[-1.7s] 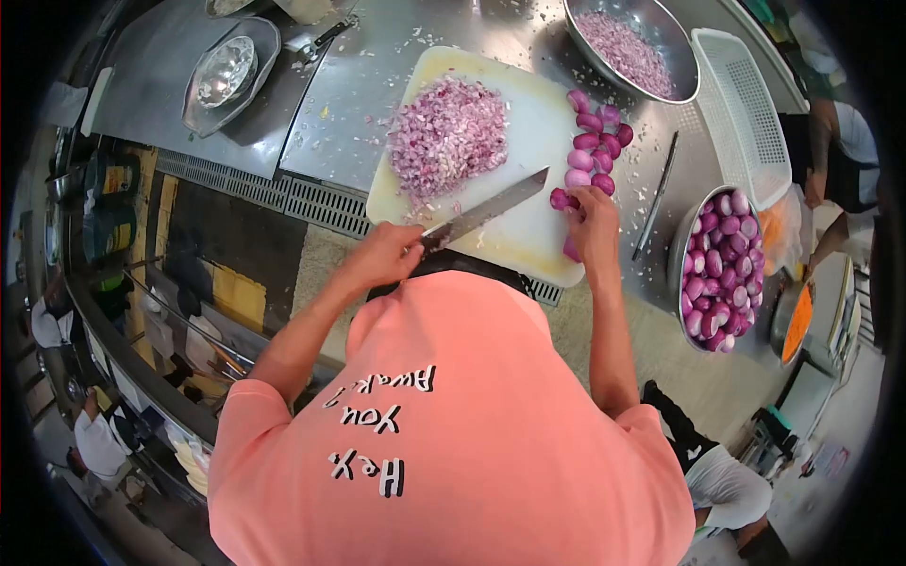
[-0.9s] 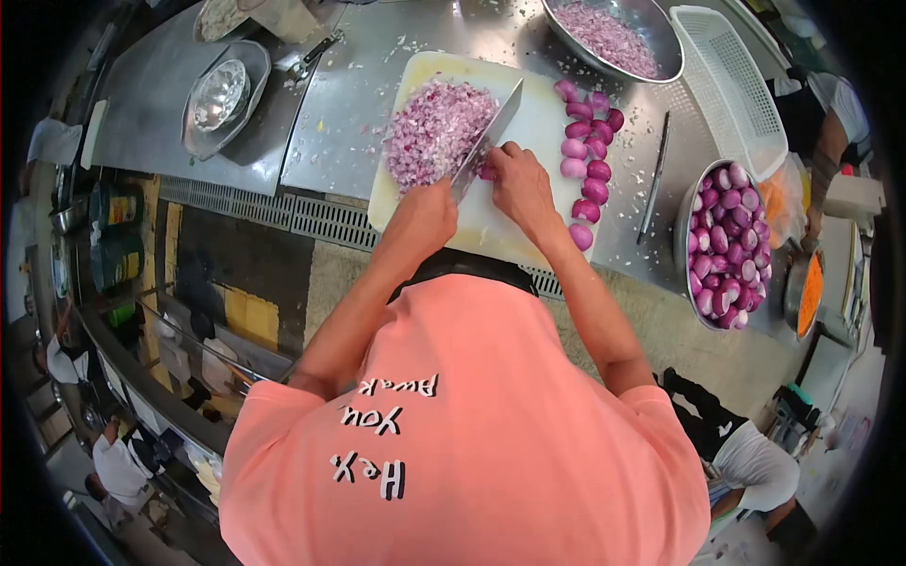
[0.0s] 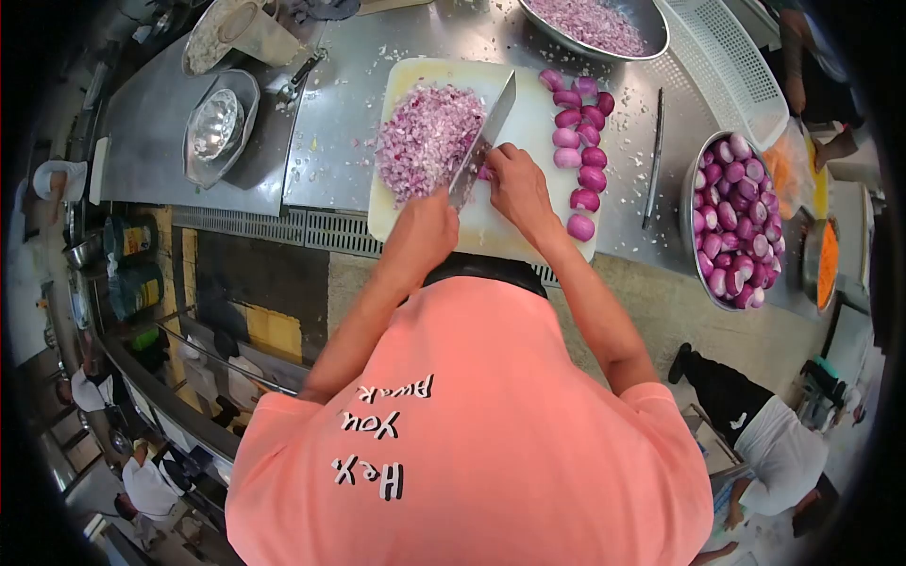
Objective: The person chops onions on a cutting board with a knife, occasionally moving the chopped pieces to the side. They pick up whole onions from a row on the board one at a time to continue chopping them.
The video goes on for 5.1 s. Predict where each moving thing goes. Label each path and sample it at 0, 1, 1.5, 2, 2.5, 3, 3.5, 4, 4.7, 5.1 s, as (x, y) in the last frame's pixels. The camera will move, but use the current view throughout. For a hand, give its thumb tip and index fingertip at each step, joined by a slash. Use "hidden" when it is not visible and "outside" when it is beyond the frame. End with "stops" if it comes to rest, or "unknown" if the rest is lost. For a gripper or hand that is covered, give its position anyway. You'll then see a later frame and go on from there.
large kitchen knife: (483, 137) (506, 127) (503, 126) (503, 130) (499, 130) (483, 126) (497, 126) (509, 128) (508, 149) (465, 144)
left hand: (453, 202)/(444, 203) (469, 189)/(463, 186) (464, 191)/(458, 189) (464, 197)/(459, 195) (461, 198)/(456, 197) (452, 190)/(445, 186) (466, 187)/(458, 187) (477, 188)/(470, 185) (467, 210)/(459, 210) (427, 214)/(420, 212)
right hand: (499, 171)/(493, 160) (506, 172)/(500, 164) (500, 173)/(494, 165) (499, 167)/(494, 162) (500, 168)/(494, 163) (499, 171)/(492, 163) (503, 174)/(494, 166) (512, 178)/(504, 172) (567, 166)/(562, 155) (571, 160)/(565, 146)

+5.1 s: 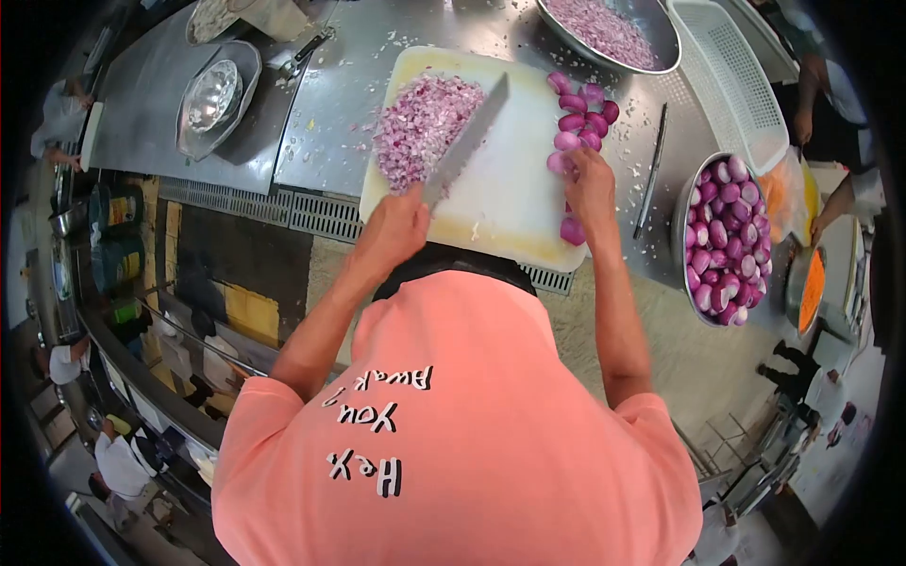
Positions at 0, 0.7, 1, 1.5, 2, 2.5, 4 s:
large kitchen knife: (469, 137) (481, 129) (480, 132) (488, 134) (500, 127) (505, 128) (507, 131)
pale pink onion half: (559, 163) (474, 163) (475, 164) (484, 164) (486, 167) stops
left hand: (423, 204)/(415, 201) (446, 187)/(439, 182) (439, 197)/(436, 192) (448, 192)/(444, 190) (459, 189)/(454, 184) (462, 192)/(457, 185) (467, 190)/(459, 186)
right hand: (571, 164)/(567, 150) (493, 165)/(485, 152) (495, 165)/(486, 152) (499, 165)/(492, 155) (498, 168)/(493, 159) stops

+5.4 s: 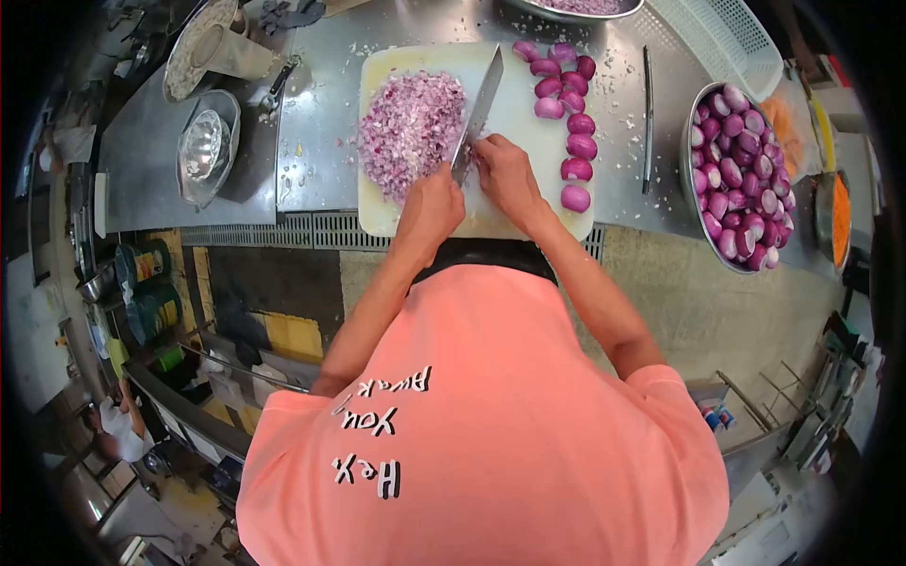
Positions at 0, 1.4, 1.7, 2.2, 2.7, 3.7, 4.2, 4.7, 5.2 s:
large kitchen knife: (478, 109) (441, 133) (418, 152) (450, 129) (454, 123) (473, 107) stops
pile of chopped onion: (412, 132) (403, 129) (394, 126) (411, 130) stops
light purple onion half: (549, 108) (538, 111) (511, 134) (464, 152) (466, 152) (474, 150) stops
left hand: (454, 178)/(446, 178) (410, 205)/(405, 202) (397, 216)/(393, 217) (432, 193)/(424, 192) (433, 188)/(427, 186) (452, 171)/(445, 169) (458, 173)/(452, 172) (442, 177)/(437, 177) (448, 175)/(443, 174)
right hand: (485, 156)/(480, 153) (547, 113)/(544, 100) (521, 137)/(514, 124) (480, 149)/(468, 139) (482, 149)/(471, 139) (486, 149)/(478, 141) stops

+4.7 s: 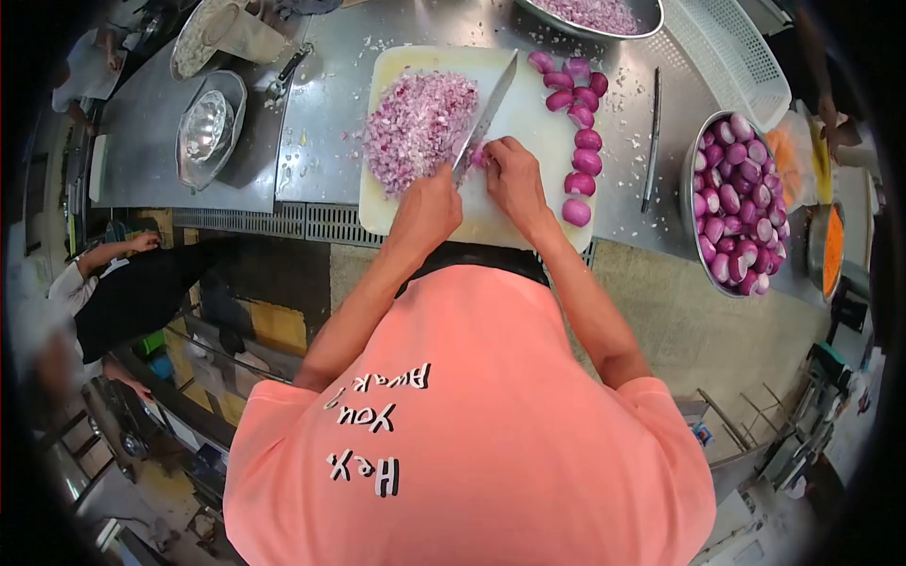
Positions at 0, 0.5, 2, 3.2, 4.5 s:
large kitchen knife: (487, 113) (492, 116) (492, 114) (431, 146) (480, 150)
purple onion half: (559, 100) (559, 100) (559, 100) (527, 120) (489, 157)
left hand: (449, 181)/(443, 180) (455, 179)/(450, 177) (463, 175)/(457, 171) (398, 209)/(394, 208) (425, 218)/(425, 210)
right hand: (492, 156)/(487, 150) (496, 155)/(489, 148) (493, 161)/(491, 159) (530, 123)/(526, 114) (496, 155)/(492, 146)

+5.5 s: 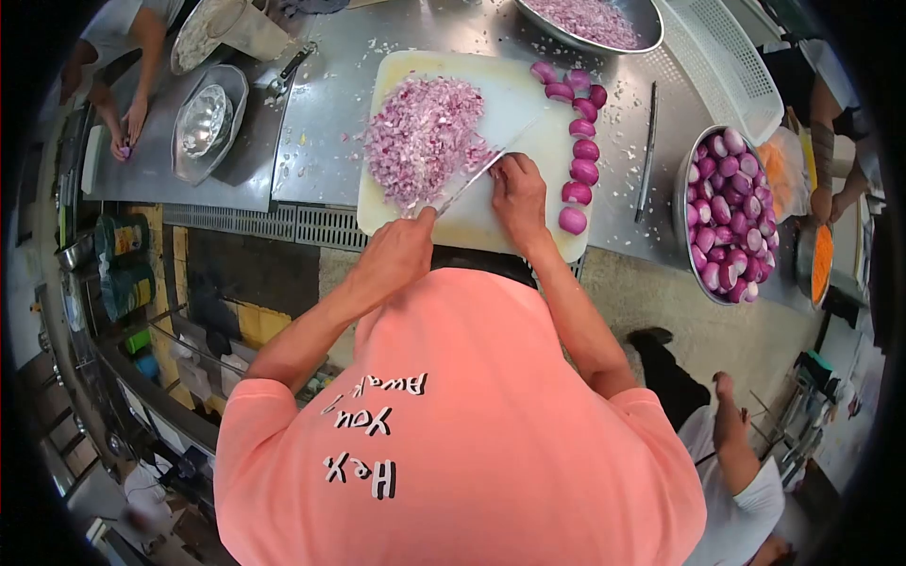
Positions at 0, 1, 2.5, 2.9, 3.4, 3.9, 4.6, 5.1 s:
large kitchen knife: (488, 164) (483, 162) (503, 127) (506, 133) (464, 153) (440, 156) (482, 141) (486, 138)
purple onion half: (542, 72) (542, 72) (542, 72) (542, 72) (542, 72) (518, 103) (486, 165) (489, 167)
left hand: (422, 232)/(422, 223) (427, 224)/(425, 219) (467, 186)/(461, 185) (469, 191)/(464, 189) (430, 211)/(421, 209) (407, 214)/(402, 211) (444, 204)/(442, 201) (448, 200)/(443, 196)
right hand: (499, 168)/(500, 163) (499, 164)/(496, 158) (501, 174)/(497, 171) (507, 177)/(504, 173) (576, 100)/(574, 91) (520, 102)/(515, 95) (495, 161)/(489, 151) (498, 160)/(494, 154)

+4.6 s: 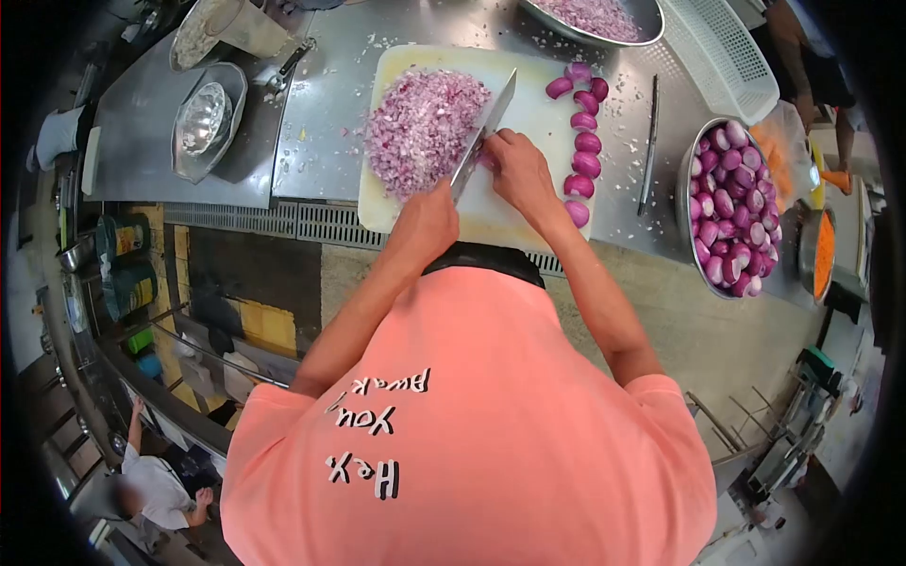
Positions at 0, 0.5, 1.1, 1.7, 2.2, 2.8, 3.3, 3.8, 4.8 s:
large kitchen knife: (483, 134) (486, 131) (499, 128) (507, 129) (495, 121) (507, 122) (510, 120) (503, 122) (517, 120)
purple onion half: (487, 158) (491, 160) (493, 161) (497, 163) (496, 158) (498, 160) (502, 161) (495, 161) (506, 165)
left hand: (446, 198)/(443, 195) (450, 193)/(444, 190) (462, 192)/(456, 187) (463, 192)/(458, 185) (454, 180)/(451, 173) (472, 179)/(467, 172) (476, 180)/(469, 175) (465, 184)/(457, 181) (482, 180)/(476, 177)
right hand: (497, 155)/(490, 145) (500, 153)/(495, 147) (501, 158)/(498, 150) (505, 165)/(503, 160) (507, 162)/(502, 157) (511, 161)/(505, 155) (511, 162)/(505, 155) (505, 163)/(501, 159) (516, 164)/(510, 159)

